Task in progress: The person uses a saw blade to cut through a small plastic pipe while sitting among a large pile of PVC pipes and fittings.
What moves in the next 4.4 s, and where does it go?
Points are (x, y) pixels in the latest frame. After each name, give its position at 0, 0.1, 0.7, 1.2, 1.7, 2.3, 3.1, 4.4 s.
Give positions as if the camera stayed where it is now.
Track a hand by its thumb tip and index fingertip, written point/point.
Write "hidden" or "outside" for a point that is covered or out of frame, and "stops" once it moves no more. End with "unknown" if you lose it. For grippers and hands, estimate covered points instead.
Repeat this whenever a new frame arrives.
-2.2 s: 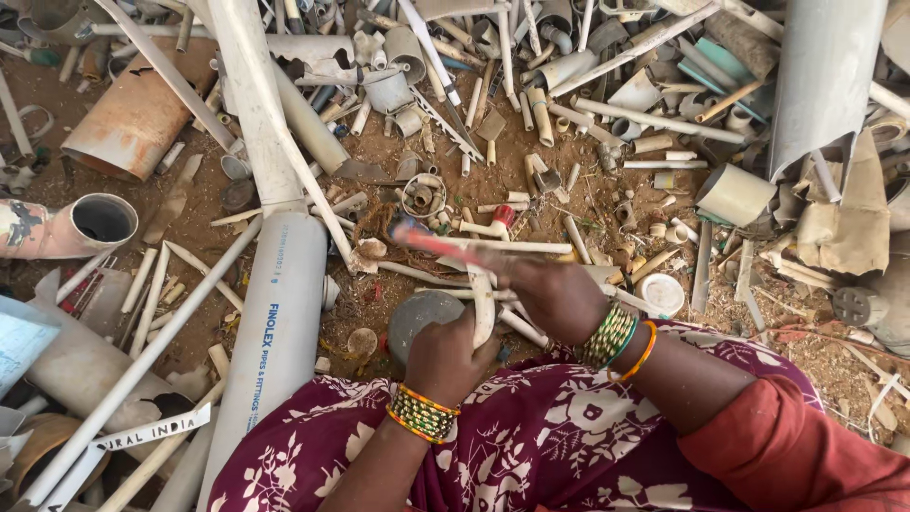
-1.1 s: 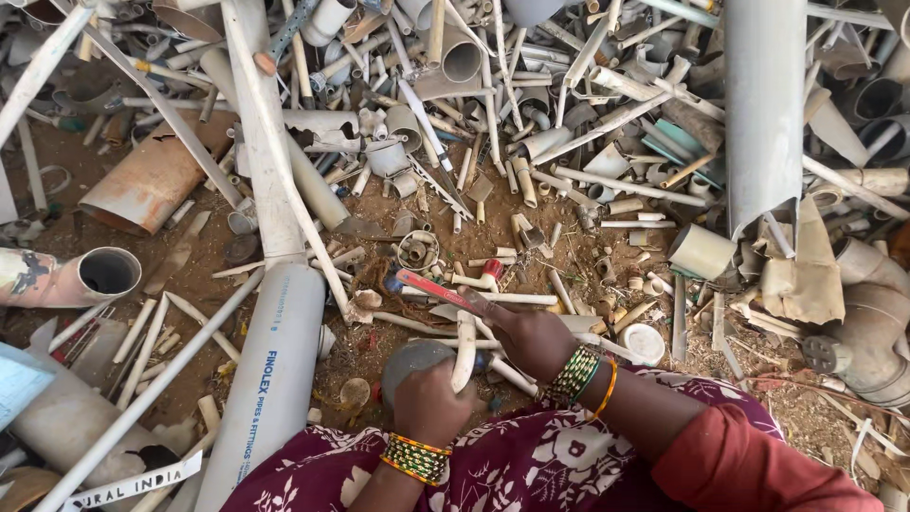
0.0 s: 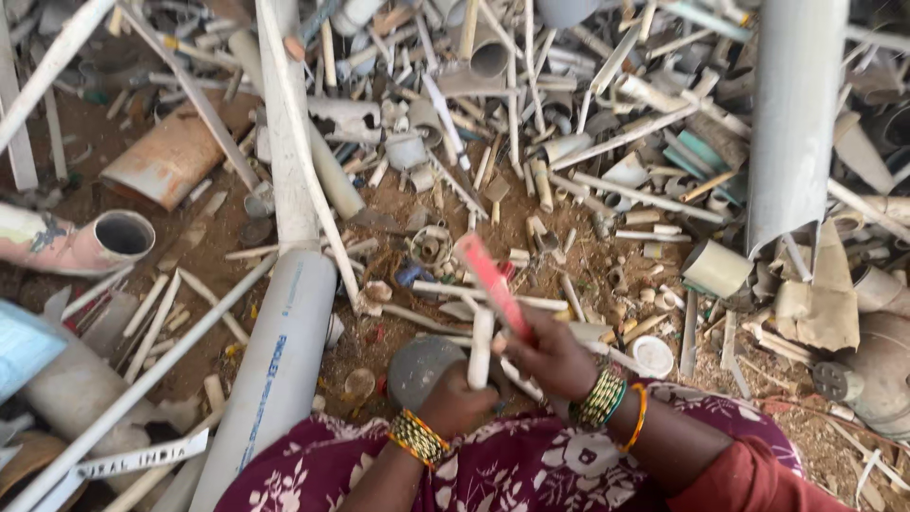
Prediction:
red saw blade: (492, 284) (488, 289) (444, 315) (439, 317) (480, 295) (455, 337) hidden (459, 339)
short white pipe with elbow bend: (481, 347) (481, 352) (465, 336) (464, 341) (460, 317) (417, 315) (459, 326) (451, 322)
left hand: (496, 395)/(500, 392) (503, 387)/(503, 374) (468, 341)/(474, 319) (473, 346)/(465, 321) (464, 337)/(451, 313) (437, 328)/(423, 324) (464, 348)/(436, 303) (460, 341)/(425, 297)
right hand: (497, 346)/(499, 329) (492, 346)/(492, 331) (492, 360)/(473, 315) (501, 359)/(469, 322) (509, 338)/(503, 299) (499, 391)/(456, 333) (527, 331)/(491, 277) (500, 370)/(472, 335)

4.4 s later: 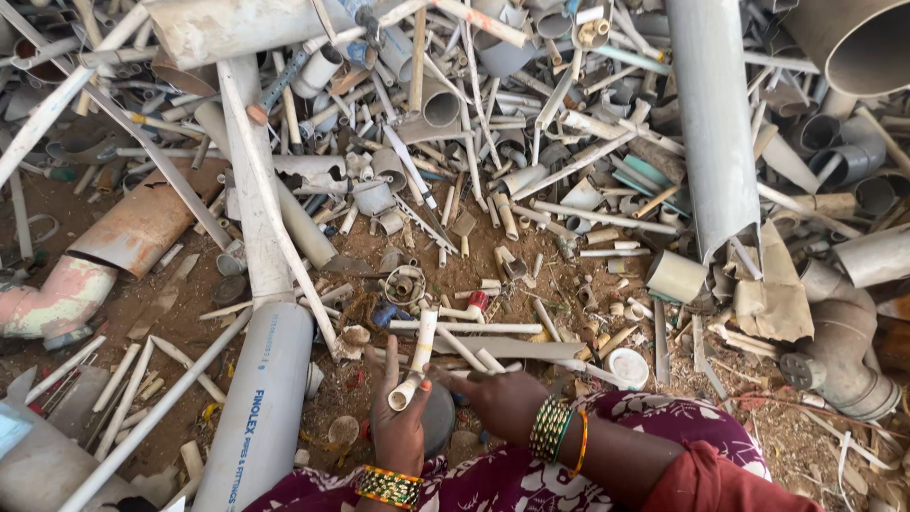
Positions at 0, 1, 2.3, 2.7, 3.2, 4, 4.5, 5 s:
red saw blade: (431, 377) (409, 368) (409, 359) (413, 358) (420, 339) (446, 304) (452, 276) (499, 248)
short white pipe with elbow bend: (419, 361) (412, 376) (462, 385) (448, 375) (447, 392) hidden hidden hidden
straight cream plastic pipe: (450, 379) (450, 379) (450, 379) (450, 379) (450, 379) (450, 379) (450, 379) (440, 358)
left hand: (429, 379)/(391, 339) (442, 398)/(454, 384) (467, 415)/(460, 388) (460, 404)/(443, 392) (462, 409)/(449, 389) outside outside (439, 398)/(437, 361)
right hand: (474, 404)/(443, 372) (473, 402)/(442, 374) (458, 389)/(439, 346) (473, 385)/(443, 350) (474, 366)/(454, 339) (456, 340)/(445, 308) (494, 321)/(480, 284) (510, 271)/(502, 265)

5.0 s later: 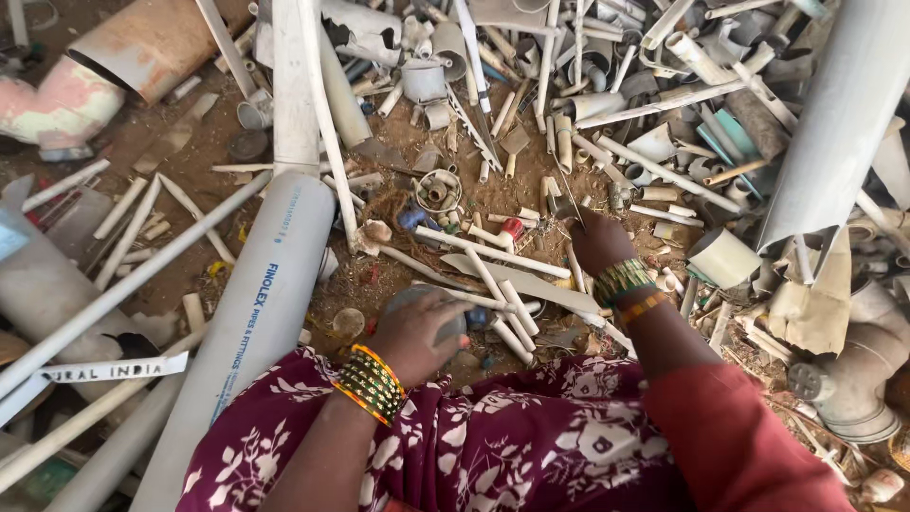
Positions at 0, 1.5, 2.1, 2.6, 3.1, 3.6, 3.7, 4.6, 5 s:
red saw blade: (567, 192) (565, 238) (491, 301) (549, 221) (628, 228) (541, 238) (490, 296) (479, 296) (490, 268)
straight cream plastic pipe: (469, 297) (458, 280) (428, 271) (461, 311) (499, 270) (485, 271) (476, 269) (482, 279) (479, 278)
left hand: (461, 342)/(469, 302) (490, 297)/(507, 263) (440, 265)/(436, 231) (469, 300)/(482, 283) (477, 324)/(478, 312) (464, 329)/(455, 308) (455, 326)/(448, 301) (467, 345)/(466, 299) (458, 350)/(457, 303)
right hand: (572, 223)/(563, 212) (549, 303)/(553, 286) (513, 333)/(499, 327) (546, 293)/(536, 281) (604, 261)/(613, 226) (559, 293)/(546, 243) (517, 325)/(494, 294) (525, 316)/(510, 280) (524, 315)/(507, 280)

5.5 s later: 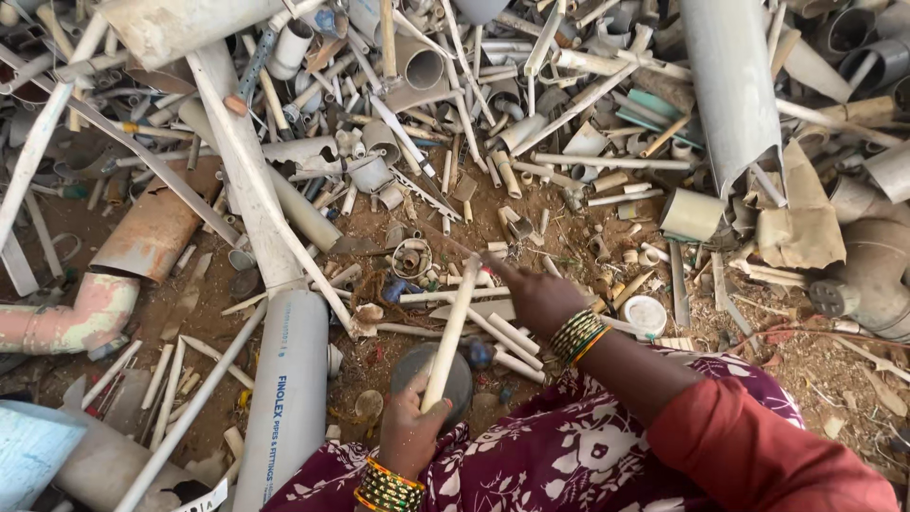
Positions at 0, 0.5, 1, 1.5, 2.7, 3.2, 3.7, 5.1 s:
red saw blade: (464, 250) (454, 299) (433, 353) (409, 360) (396, 370) (428, 328) (406, 308) (427, 345)
straight cream plastic pipe: (451, 334) (444, 359) (429, 350) (423, 346) (422, 344) (429, 354) (419, 352) (447, 331)
left hand: (447, 403)/(436, 368) (440, 402)/(441, 358) (423, 399)/(433, 362) (425, 398)/(433, 357) (414, 389)/(412, 387) (427, 406)/(428, 363) (427, 396)/(415, 361) (444, 397)/(426, 365)
right hand: (512, 303)/(494, 276) (500, 333)/(471, 294) (485, 373)/(442, 344) (475, 368)/(431, 357) (465, 369)/(424, 360) (480, 347)/(453, 327) (486, 350)/(448, 309) (476, 353)/(436, 331)

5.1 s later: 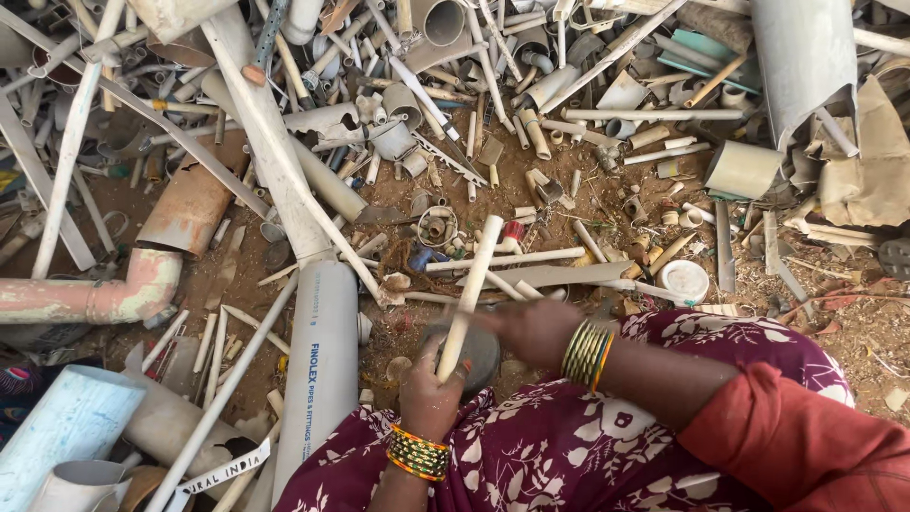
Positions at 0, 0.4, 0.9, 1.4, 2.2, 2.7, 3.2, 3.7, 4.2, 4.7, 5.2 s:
red saw blade: (448, 313) (433, 334) (485, 283) (434, 342) (447, 318) (424, 317) (444, 312) (464, 252) (473, 216) (474, 221) (474, 253)
straight cream plastic pipe: (469, 299) (464, 295) (436, 281) (442, 298) (444, 286) (444, 297) (452, 294) (452, 294) (454, 296) (449, 298) (445, 300)
left hand: (466, 364)/(449, 333) (462, 345)/(451, 343) (437, 340)/(424, 321) (441, 354)/(420, 336) (444, 348)/(426, 330) (441, 350)/(425, 332) (443, 353)/(425, 327) (439, 356)/(424, 331) (440, 355)/(424, 329) (429, 361)/(416, 336) (426, 361)/(412, 336)
right hand: (498, 321)/(456, 299) (505, 340)/(457, 325) (521, 299)/(512, 285) (515, 362)/(462, 332) (515, 326)/(469, 299) (497, 335)/(460, 312) (506, 322)/(464, 297) (517, 282)/(509, 268) (530, 265)/(501, 228) (530, 269)/(504, 238) (510, 292)/(496, 266)

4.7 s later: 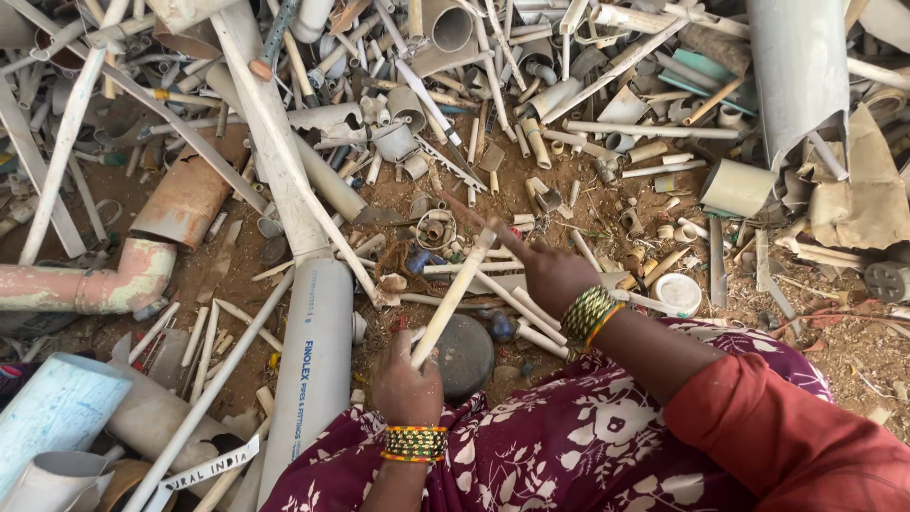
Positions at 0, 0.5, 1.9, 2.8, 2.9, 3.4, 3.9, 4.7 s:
red saw blade: (479, 222) (477, 254) (484, 251) (471, 267) (442, 317) (427, 323) (480, 204) (597, 146)
straight cream plastic pipe: (452, 297) (448, 299) (451, 291) (459, 294) (454, 298) (457, 303) (460, 296) (411, 324)
left hand: (429, 359)/(417, 334) (427, 359)/(414, 333) (447, 342)/(432, 321) (448, 344)/(438, 329) (446, 345)/(437, 333) (446, 359)/(433, 322) (442, 358)/(427, 320) (391, 321)/(397, 307)
right hand: (533, 272)/(508, 240) (512, 294)/(499, 267) (528, 280)/(483, 245) (519, 292)/(485, 258) (507, 336)/(472, 315) (506, 348)/(453, 323) (533, 266)/(511, 217) (590, 243)/(598, 176)

